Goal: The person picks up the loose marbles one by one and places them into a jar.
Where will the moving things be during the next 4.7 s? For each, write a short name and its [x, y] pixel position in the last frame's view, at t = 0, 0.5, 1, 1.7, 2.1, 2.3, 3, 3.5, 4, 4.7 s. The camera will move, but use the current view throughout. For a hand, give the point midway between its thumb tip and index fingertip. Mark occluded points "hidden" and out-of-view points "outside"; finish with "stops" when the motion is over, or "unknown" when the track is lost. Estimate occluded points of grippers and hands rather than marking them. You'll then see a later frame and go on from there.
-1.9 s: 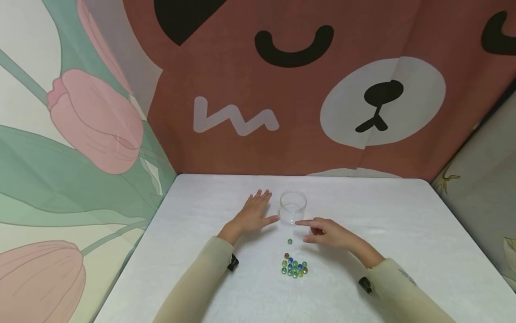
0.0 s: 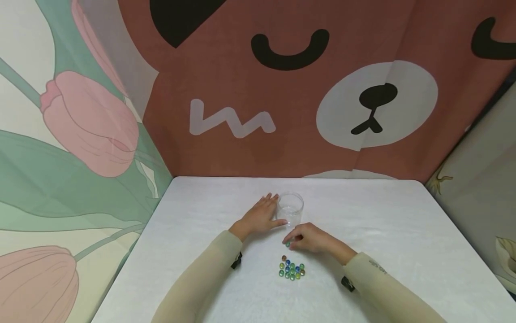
green glass marble: [288, 244] [291, 233] [295, 214] [295, 203] hidden hidden hidden [298, 217] stops
right hand: [289, 247] [293, 235] [296, 216] [297, 204] [296, 201] [298, 200] [306, 216] [304, 243] [305, 259] [304, 266]

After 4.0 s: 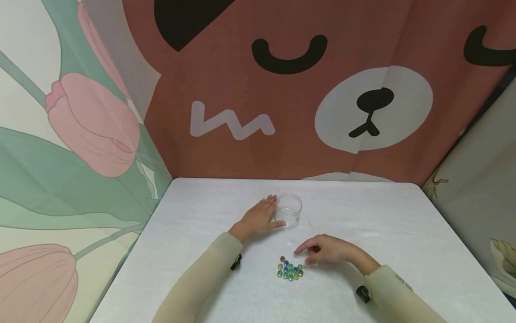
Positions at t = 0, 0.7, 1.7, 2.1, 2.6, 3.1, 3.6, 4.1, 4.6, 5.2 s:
green glass marble: [300, 266] [300, 266] [299, 257] [299, 244] [298, 216] [296, 205] [294, 203] [291, 213] [288, 225] [288, 225]
right hand: [303, 259] [303, 267] [302, 257] [301, 246] [302, 218] [298, 205] [296, 202] [296, 201] [297, 202] [299, 219]

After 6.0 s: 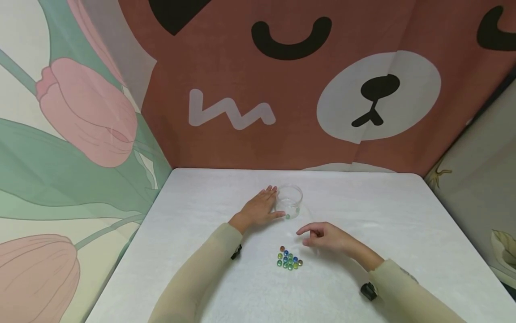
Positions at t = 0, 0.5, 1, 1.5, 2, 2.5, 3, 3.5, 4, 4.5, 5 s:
amber glass marble: [300, 262] [300, 262] [300, 262] [300, 262] [299, 262] [299, 262] [298, 259] [298, 253] [298, 246] [297, 233] [295, 221]
right hand: [303, 239] [302, 251] [302, 258] [301, 262] [302, 263] [300, 265] [301, 262] [302, 256] [301, 247] [300, 235] [298, 223]

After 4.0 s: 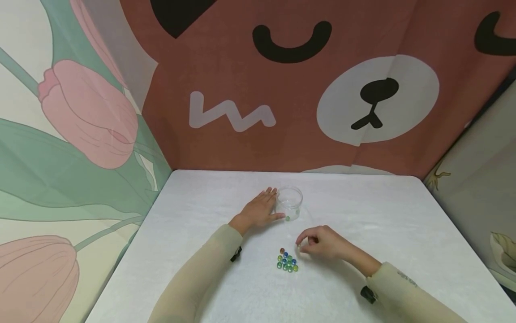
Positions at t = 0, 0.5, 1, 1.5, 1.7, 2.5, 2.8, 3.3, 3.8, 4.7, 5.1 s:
amber glass marble: [298, 248] [297, 234] [295, 222] [294, 209] [293, 205] [292, 196] [292, 196] hidden hidden hidden hidden
right hand: [301, 249] [300, 237] [298, 224] [296, 211] [296, 206] [294, 197] [293, 197] [294, 196] [295, 197] [292, 219] [286, 236]

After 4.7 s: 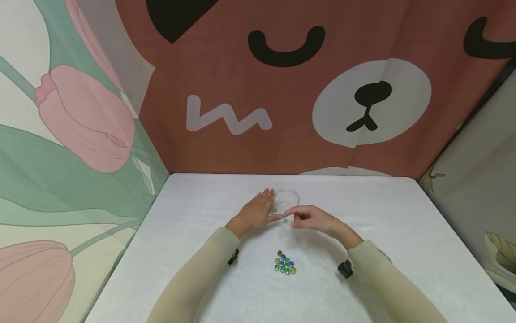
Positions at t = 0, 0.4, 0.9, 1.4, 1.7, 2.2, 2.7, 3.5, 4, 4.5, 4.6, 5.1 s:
reddish-brown glass marble: [280, 253] [280, 253] [280, 253] [280, 253] [280, 253] [280, 252] [280, 249] [285, 212] [291, 197] [291, 197] [291, 197] hidden
right hand: [289, 221] [283, 238] [282, 250] [283, 254] [283, 256] [283, 254] [283, 251] [287, 213] [294, 197] [293, 197] [293, 196] [295, 191]

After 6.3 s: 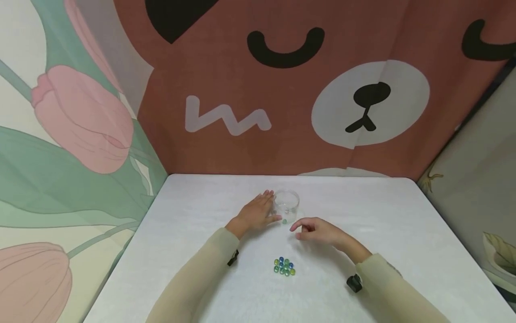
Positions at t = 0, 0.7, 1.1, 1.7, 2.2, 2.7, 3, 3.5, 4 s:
blue glass marble: [291, 265] [291, 265] [291, 265] [291, 265] [291, 264] [293, 260] [294, 253] [295, 223] [294, 199]
right hand: [296, 234] [294, 259] [294, 263] [292, 265] [291, 264] [294, 264] [295, 254] [297, 225] [294, 200]

